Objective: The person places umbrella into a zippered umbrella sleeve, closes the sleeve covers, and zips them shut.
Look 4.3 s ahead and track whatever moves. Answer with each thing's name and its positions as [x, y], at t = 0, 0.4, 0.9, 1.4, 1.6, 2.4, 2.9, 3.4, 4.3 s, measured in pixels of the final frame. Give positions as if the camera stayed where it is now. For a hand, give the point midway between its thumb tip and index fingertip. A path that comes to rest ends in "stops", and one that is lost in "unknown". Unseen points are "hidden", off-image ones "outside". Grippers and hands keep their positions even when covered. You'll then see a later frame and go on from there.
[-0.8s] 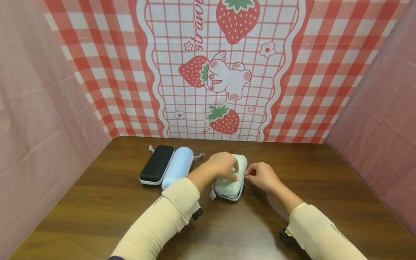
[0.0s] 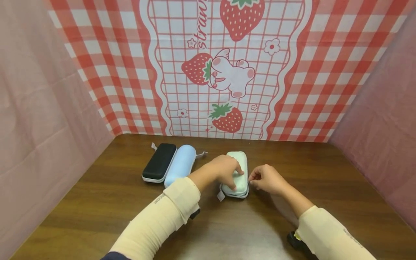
left hand: [244, 181] [245, 181] [248, 177] [247, 173] [246, 171] [243, 170] [238, 176] [236, 184] unknown
right hand: [254, 182] [260, 184] [261, 186] [252, 188] [254, 187] [269, 179] [262, 176] [262, 170] unknown

